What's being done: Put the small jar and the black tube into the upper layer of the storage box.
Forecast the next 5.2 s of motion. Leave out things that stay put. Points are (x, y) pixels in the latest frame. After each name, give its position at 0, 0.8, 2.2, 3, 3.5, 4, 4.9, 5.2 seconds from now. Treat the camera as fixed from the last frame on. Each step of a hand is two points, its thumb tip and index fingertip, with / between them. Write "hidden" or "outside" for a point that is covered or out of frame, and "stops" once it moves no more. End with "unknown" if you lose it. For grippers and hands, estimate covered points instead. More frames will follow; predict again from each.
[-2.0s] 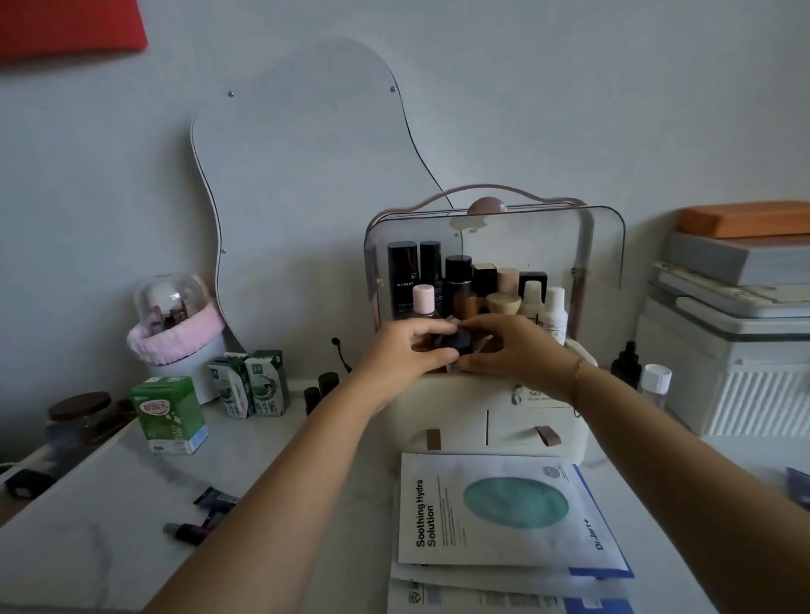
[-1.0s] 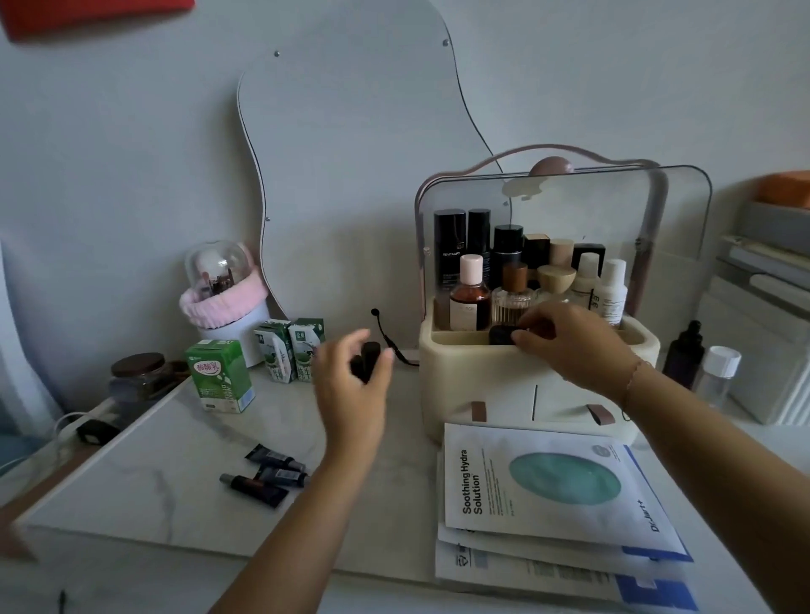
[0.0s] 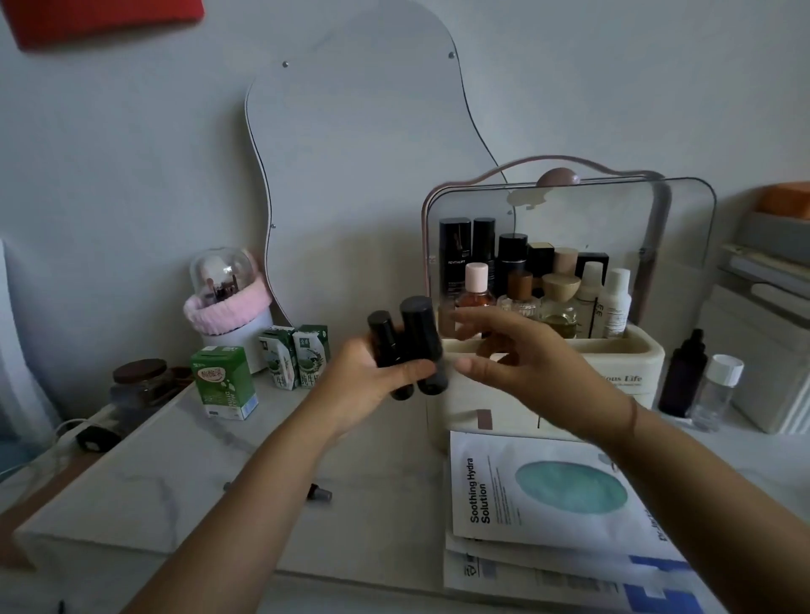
slim black bottle: (390, 353) (443, 312) (449, 323) stops
thick black bottle: (424, 344) (483, 319) stops
clear bottle with white cap: (715, 392) (715, 392) (714, 390) (573, 312) stops
dark purple dropper bottle: (683, 375) (683, 375) (683, 375) (683, 375) (683, 375) (684, 375) (631, 301) (614, 312)
left hand: (434, 364)/(429, 338) (468, 310)/(461, 307) (576, 385)/(562, 350) (565, 377)/(561, 349) stops
right hand: (453, 361)/(444, 317) (470, 315)/(471, 315) (699, 397)/(715, 388) (562, 339)/(570, 322) (585, 328)/(584, 318) (662, 377)/(692, 365) (606, 321)/(619, 289) (596, 335)/(607, 309)

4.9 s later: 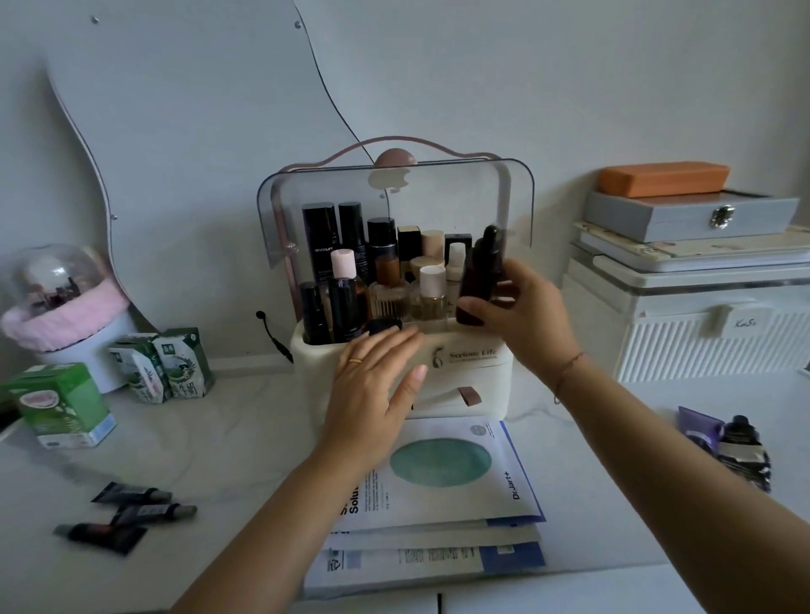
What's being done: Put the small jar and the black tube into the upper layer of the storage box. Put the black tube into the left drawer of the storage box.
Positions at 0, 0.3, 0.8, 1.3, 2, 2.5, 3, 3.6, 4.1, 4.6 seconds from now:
small cream drawer: hidden hidden hidden (355, 401) (353, 417) (354, 422) (349, 478) stops
small black tube: (103, 536) (103, 536) (103, 536) (103, 536) (103, 536) (103, 536) (103, 536) (103, 536) (83, 521) hidden
pair of small black tubes: (143, 504) (143, 504) (143, 504) (143, 504) (143, 504) (143, 504) (143, 504) (143, 504) (111, 506) (117, 470)
left hand: (421, 359)/(422, 329) (422, 360)/(422, 329) (412, 362)/(410, 327) (349, 446)/(317, 420) (321, 442)/(308, 432) (283, 403)/(296, 377) (236, 474)/(274, 428) (13, 556)/(44, 530) (16, 581)/(54, 557) (67, 486)/(82, 441)
right hand: (459, 299)/(470, 268) (456, 313)/(469, 288) (487, 313)/(508, 283) (363, 412)/(358, 426) (358, 437)/(353, 451) (408, 416)/(402, 391) (429, 434)/(412, 420) (87, 576)/(158, 470) (107, 517)/(132, 487) (134, 495)/(134, 465)

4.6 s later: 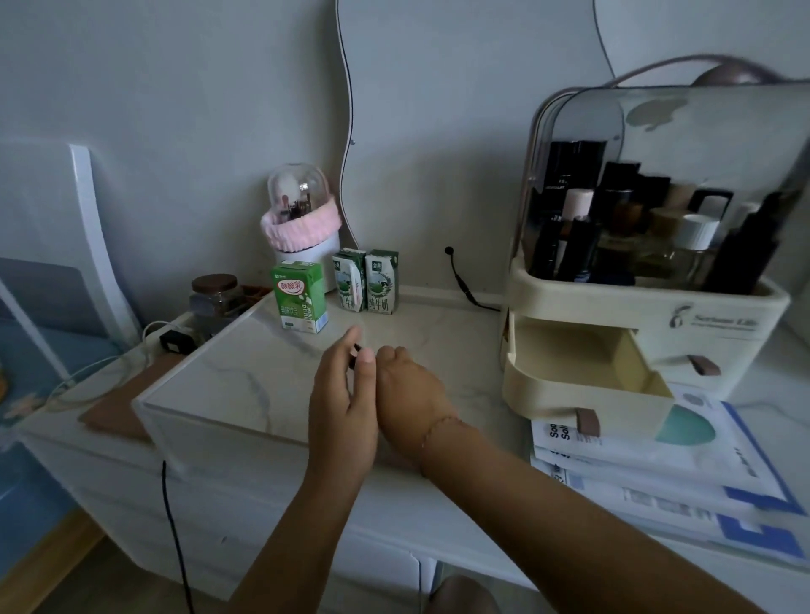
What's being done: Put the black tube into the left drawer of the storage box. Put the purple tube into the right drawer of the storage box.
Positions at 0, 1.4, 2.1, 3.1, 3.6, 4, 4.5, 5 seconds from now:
small cream drawer: (587, 409) (587, 409) (587, 409) (587, 409) (587, 409) (595, 411) (569, 347) (576, 343)
small black tube: hidden (339, 388) (575, 343) (662, 377) (662, 377) (662, 377) hidden hidden
pair of small black tubes: (357, 352) (390, 354) (560, 344) (605, 364) (605, 364) (605, 364) hidden hidden
stack of facial mask packets: (654, 446) (654, 446) (654, 446) (654, 446) (644, 451) (621, 443) stops
left hand: (363, 348)/(357, 319) (367, 383)/(365, 384) (567, 291)/(564, 292) (619, 460)/(523, 350) (581, 366)/(560, 357) (594, 385)/(526, 308) (547, 338)/(501, 297) (567, 338)/(509, 291)
right hand: (373, 374)/(367, 352) (393, 362)/(395, 354) (571, 338)/(571, 331) (729, 589)/(739, 448) (675, 509)/(671, 401) (639, 418)/(651, 350) (621, 343)/(635, 360) (714, 354)/(720, 390)

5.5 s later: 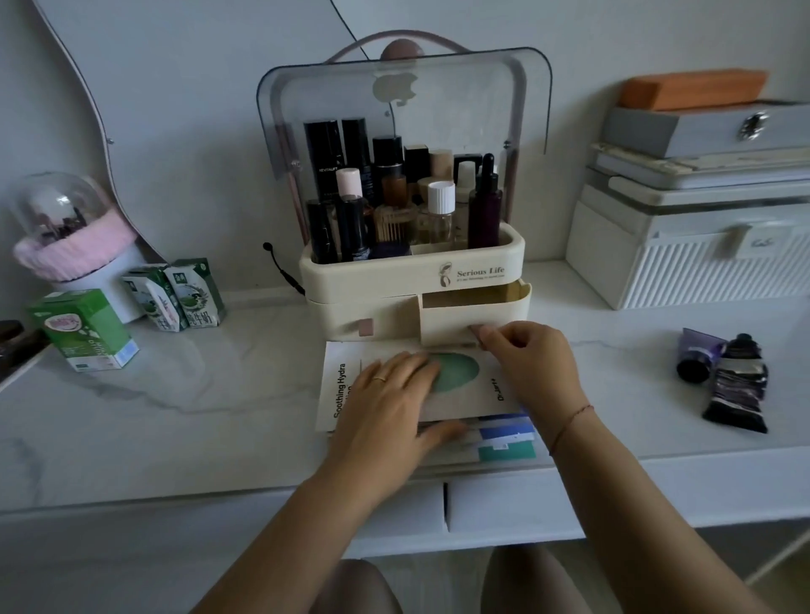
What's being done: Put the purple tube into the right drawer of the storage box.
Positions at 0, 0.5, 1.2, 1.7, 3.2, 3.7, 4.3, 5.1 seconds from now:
small cream drawer: (476, 323) (499, 373) (518, 383) (518, 383) (518, 383) (518, 383) (518, 383) (483, 332)
dark purple patterned tube: (738, 384) (738, 384) (737, 377) (576, 303) (471, 326) stops
light purple tube with black cap: (699, 353) (699, 353) (699, 353) (699, 353) (699, 353) (685, 335) (525, 315) (488, 303)
left hand: (469, 418)/(439, 345) (475, 427)/(445, 328) (484, 374)/(459, 350) (474, 363)/(439, 322) (470, 367)/(438, 324) (482, 368)/(445, 320) (485, 370)/(449, 319) (428, 339)/(414, 300)
right hand: (481, 322)/(481, 350) (500, 375)/(557, 331) (709, 365)/(768, 364) (568, 293)/(581, 259) (550, 281)/(557, 270) (688, 334)/(694, 324) (510, 315)/(516, 295) (510, 326)/(526, 295)

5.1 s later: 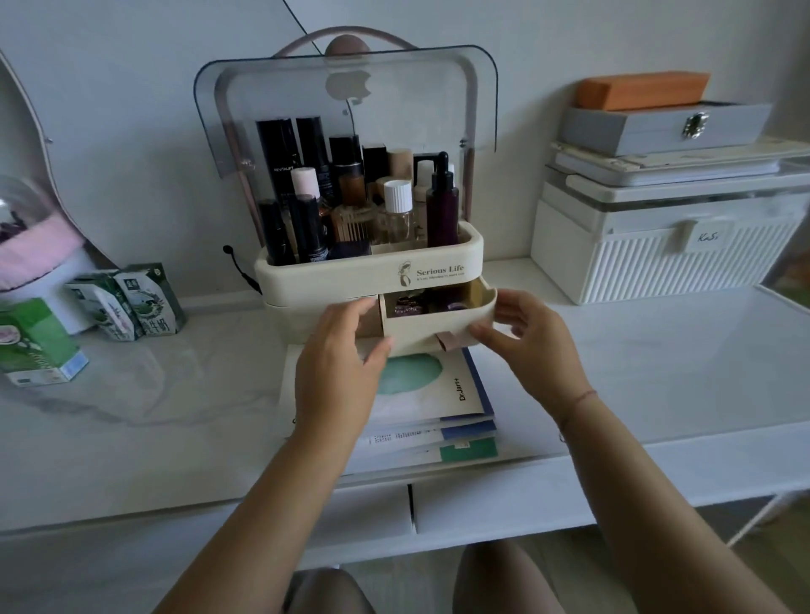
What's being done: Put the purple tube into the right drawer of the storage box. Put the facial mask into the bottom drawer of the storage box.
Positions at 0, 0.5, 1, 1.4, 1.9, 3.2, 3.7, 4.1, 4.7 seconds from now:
small cream drawer: (440, 330) (433, 305) stops
stack of facial mask packets: (395, 390) (395, 390) (382, 387) (283, 411) (141, 392) (137, 391) (137, 391) (137, 391) (151, 383)
wide cream drawer: hidden hidden hidden (386, 344) (386, 344) (380, 354) (395, 394) (392, 411) (391, 412)
left hand: (388, 339)/(372, 300) (387, 323)/(384, 307) (327, 382)/(319, 363) (229, 410)/(233, 387) (92, 403)/(92, 381) (310, 332)/(268, 277) (328, 394)/(319, 399) (302, 416)/(293, 419) (23, 385)/(59, 401)
right hand: (469, 324)/(486, 292) (451, 297)/(485, 277) (440, 371)/(458, 339) (368, 394)/(377, 356) (234, 372)/(239, 347) (386, 358)/(377, 370) (451, 365)/(467, 347) (452, 398)/(464, 384) (166, 332)/(212, 322)

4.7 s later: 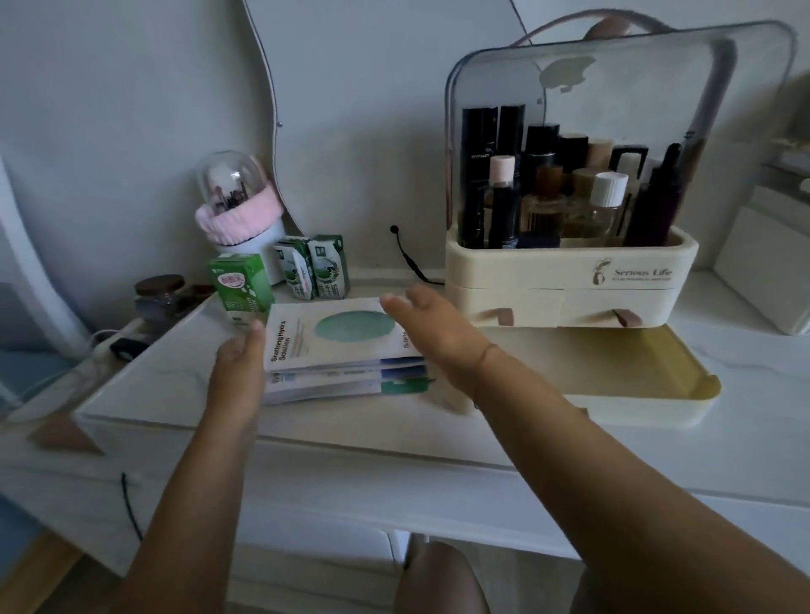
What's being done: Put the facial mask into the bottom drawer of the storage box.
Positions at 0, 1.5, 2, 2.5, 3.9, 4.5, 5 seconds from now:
stack of facial mask packets: (343, 338) (311, 351) (310, 339) (550, 338) (568, 352) (561, 347) (557, 347)
wide cream drawer: (582, 410) (582, 410) (582, 410) (582, 410) (582, 410) (582, 410) (570, 394)
left hand: (260, 321)/(272, 339) (273, 357)/(253, 327) (257, 340)/(246, 313) (462, 317)/(440, 270) (543, 376)/(513, 333) (553, 379)/(515, 392) (539, 379)/(515, 352)
right hand: (379, 295)/(400, 293) (356, 353)/(371, 311) (356, 355)/(378, 326) (647, 325)/(641, 286) (628, 378)/(623, 351) (613, 390)/(603, 387) (584, 391)/(574, 350)

